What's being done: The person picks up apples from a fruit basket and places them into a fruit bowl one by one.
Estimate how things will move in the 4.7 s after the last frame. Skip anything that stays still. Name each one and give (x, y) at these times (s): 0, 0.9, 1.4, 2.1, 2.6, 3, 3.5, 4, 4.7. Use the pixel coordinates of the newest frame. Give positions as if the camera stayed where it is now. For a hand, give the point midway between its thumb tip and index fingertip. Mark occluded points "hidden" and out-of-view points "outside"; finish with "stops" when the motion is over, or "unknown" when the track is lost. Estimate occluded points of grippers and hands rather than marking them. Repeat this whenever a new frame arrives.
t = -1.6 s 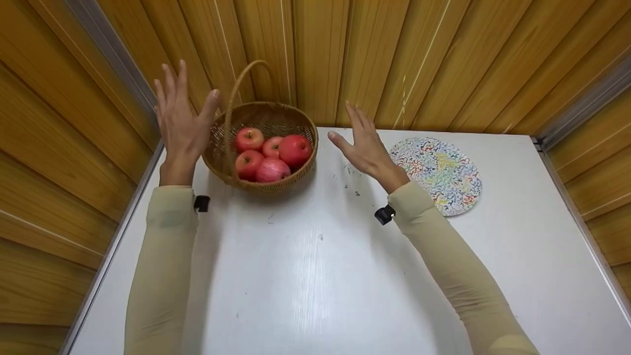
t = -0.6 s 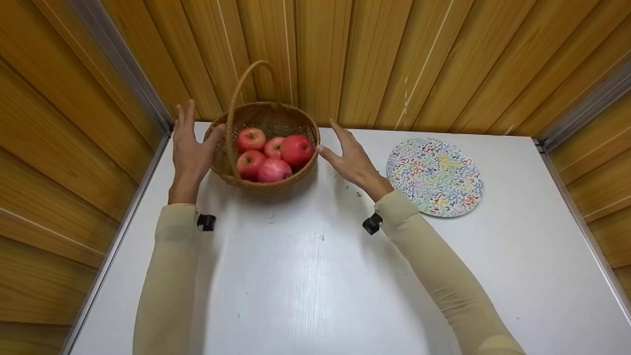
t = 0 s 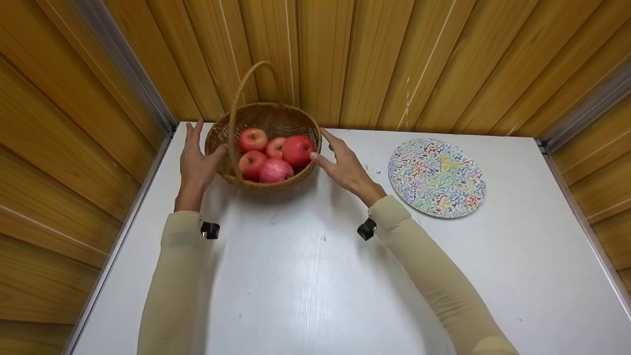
wicker basket with handle: (263, 147) (263, 147) (264, 146) (265, 146) (268, 146) (271, 146) (276, 145) (282, 146) (293, 145)
left hand: (217, 134) (218, 148) (217, 150) (219, 150) (221, 149) (224, 148) (230, 148) (236, 149) (247, 149)
right hand: (321, 143) (315, 149) (316, 151) (318, 153) (322, 154) (325, 154) (330, 154) (337, 155) (347, 156)

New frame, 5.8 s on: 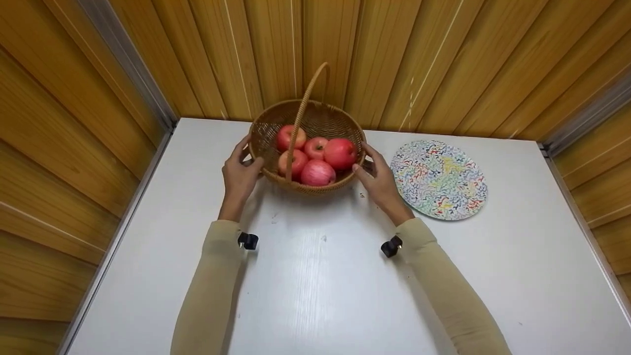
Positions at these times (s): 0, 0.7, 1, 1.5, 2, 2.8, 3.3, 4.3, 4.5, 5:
wicker basket with handle: (307, 145) (316, 146) (320, 146) (324, 146) stops
left hand: (262, 149) (271, 149) (274, 149) (279, 150) (282, 148) (283, 153) (284, 155) (282, 155) stops
right hand: (364, 157) (372, 158) (375, 158) (380, 159) (382, 159) (382, 163) (383, 164) (377, 147) (373, 148) (368, 150)

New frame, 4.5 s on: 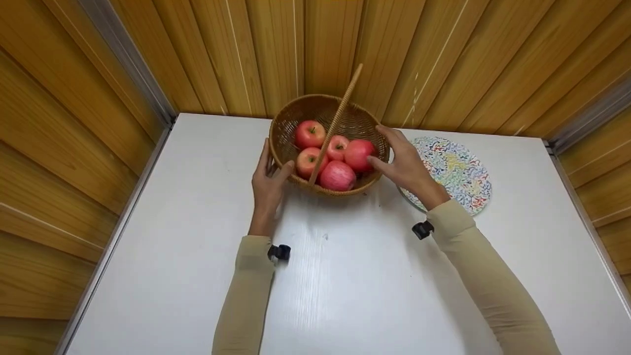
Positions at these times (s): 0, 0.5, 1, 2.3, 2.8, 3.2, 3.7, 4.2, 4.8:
red apple: (360, 156) (360, 156) (359, 156) (357, 156) (361, 151) (364, 148) (368, 145) (376, 141) (394, 137)
right hand: (377, 146) (371, 148) (363, 155) (362, 159) (364, 153) (367, 149) (371, 145) (380, 142) (402, 138)

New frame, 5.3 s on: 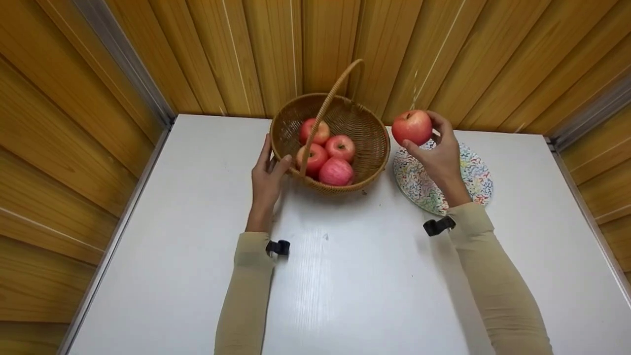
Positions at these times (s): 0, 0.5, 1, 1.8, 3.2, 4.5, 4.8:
red apple: (412, 128) (429, 127) (439, 129) (440, 135) (438, 144) stops
right hand: (420, 130) (438, 129) (447, 130) (450, 135) (449, 147) (458, 134) (451, 128)

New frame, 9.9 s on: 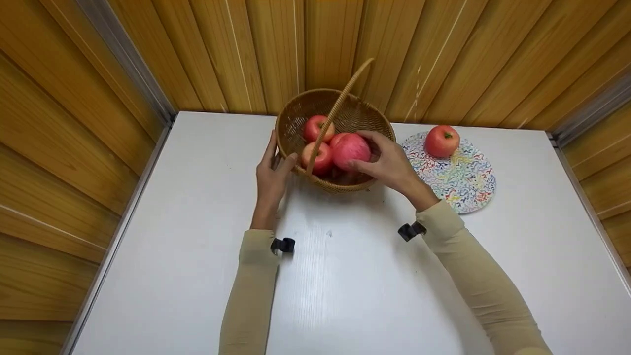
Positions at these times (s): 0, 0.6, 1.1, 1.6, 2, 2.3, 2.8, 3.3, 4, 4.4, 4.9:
pinkish-red apple: (351, 152) (362, 143) (371, 135) (387, 126) (402, 122) (419, 120) (443, 118) (459, 119) (475, 129) (478, 135) (478, 141)
right hand: (358, 151) (369, 142) (381, 136) (398, 127) (414, 124) (431, 123) (457, 119) (473, 119) (487, 130) (492, 136) (491, 144)

